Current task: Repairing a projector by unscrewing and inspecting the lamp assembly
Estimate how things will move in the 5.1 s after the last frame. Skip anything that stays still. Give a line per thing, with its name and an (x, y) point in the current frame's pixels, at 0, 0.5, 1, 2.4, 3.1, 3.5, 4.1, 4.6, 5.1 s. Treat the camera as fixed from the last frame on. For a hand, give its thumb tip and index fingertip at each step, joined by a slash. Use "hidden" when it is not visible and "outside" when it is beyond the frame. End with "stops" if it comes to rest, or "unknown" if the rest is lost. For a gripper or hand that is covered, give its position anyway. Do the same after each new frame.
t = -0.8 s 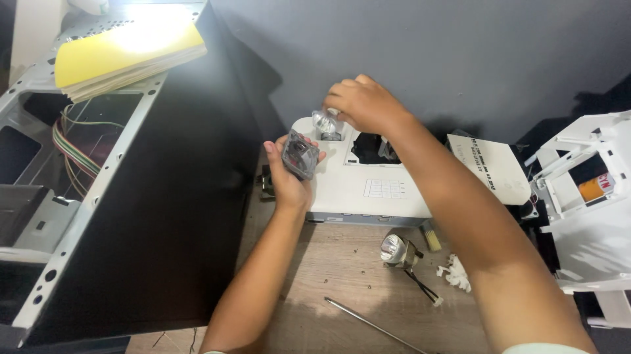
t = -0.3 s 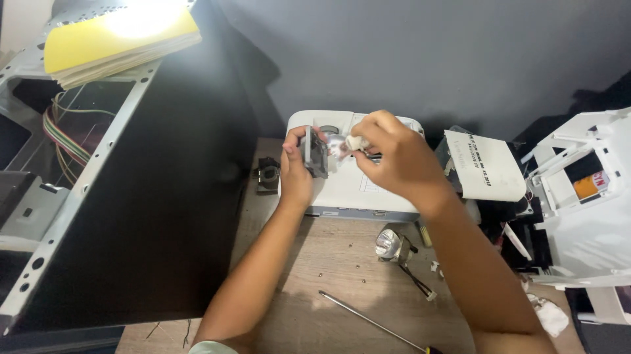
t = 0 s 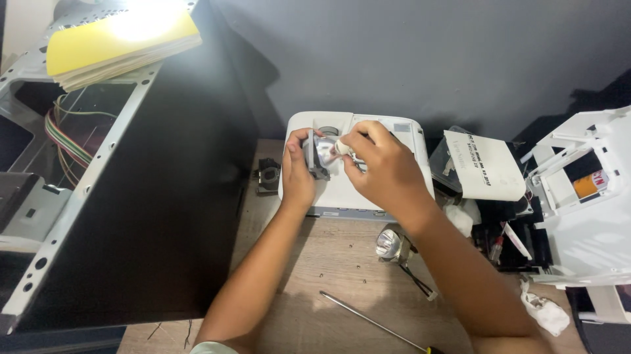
gray lamp housing frame: (314, 154) (311, 153) (310, 154) (311, 166) (315, 166) (349, 188) (386, 232) (394, 249) (395, 244)
reflector bulb with white ceramic base: (330, 149) (325, 152) (324, 153) (320, 161) (325, 165) (373, 196) (380, 231) (387, 248) (389, 242)
left hand: (285, 144)/(317, 136) (285, 142)/(316, 135) (283, 142)/(315, 136) (305, 156)/(334, 140) (310, 164)/(338, 141) (367, 212)/(365, 153) (376, 257)/(382, 210) (383, 273)/(400, 222) (391, 270)/(406, 220)
right hand: (348, 155)/(344, 144) (344, 158)/(338, 147) (341, 159)/(335, 146) (331, 170)/(325, 149) (356, 167)/(348, 145) (396, 210)/(383, 189) (381, 236)/(377, 216) (380, 238)/(386, 222) (384, 237)/(383, 216)

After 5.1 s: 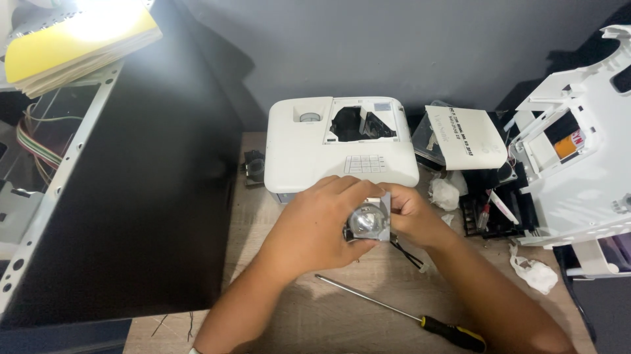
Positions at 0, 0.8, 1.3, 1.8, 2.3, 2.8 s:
gray lamp housing frame: (370, 219) (332, 232) (321, 240) (311, 237) (312, 238) (317, 233)
reflector bulb with white ceramic base: (368, 219) (352, 224) (333, 228) (317, 229) stops
left hand: (368, 245)/(378, 195) (355, 261)/(357, 211) (343, 250)/(327, 216) (326, 246)/(312, 208) (327, 246)/(318, 211) (332, 245)/(315, 207)
right hand: (365, 216)/(363, 195) (374, 197)/(366, 201) (349, 248)/(337, 203) (340, 233)/(318, 213) (333, 233)/(312, 219) (380, 215)/(364, 197)

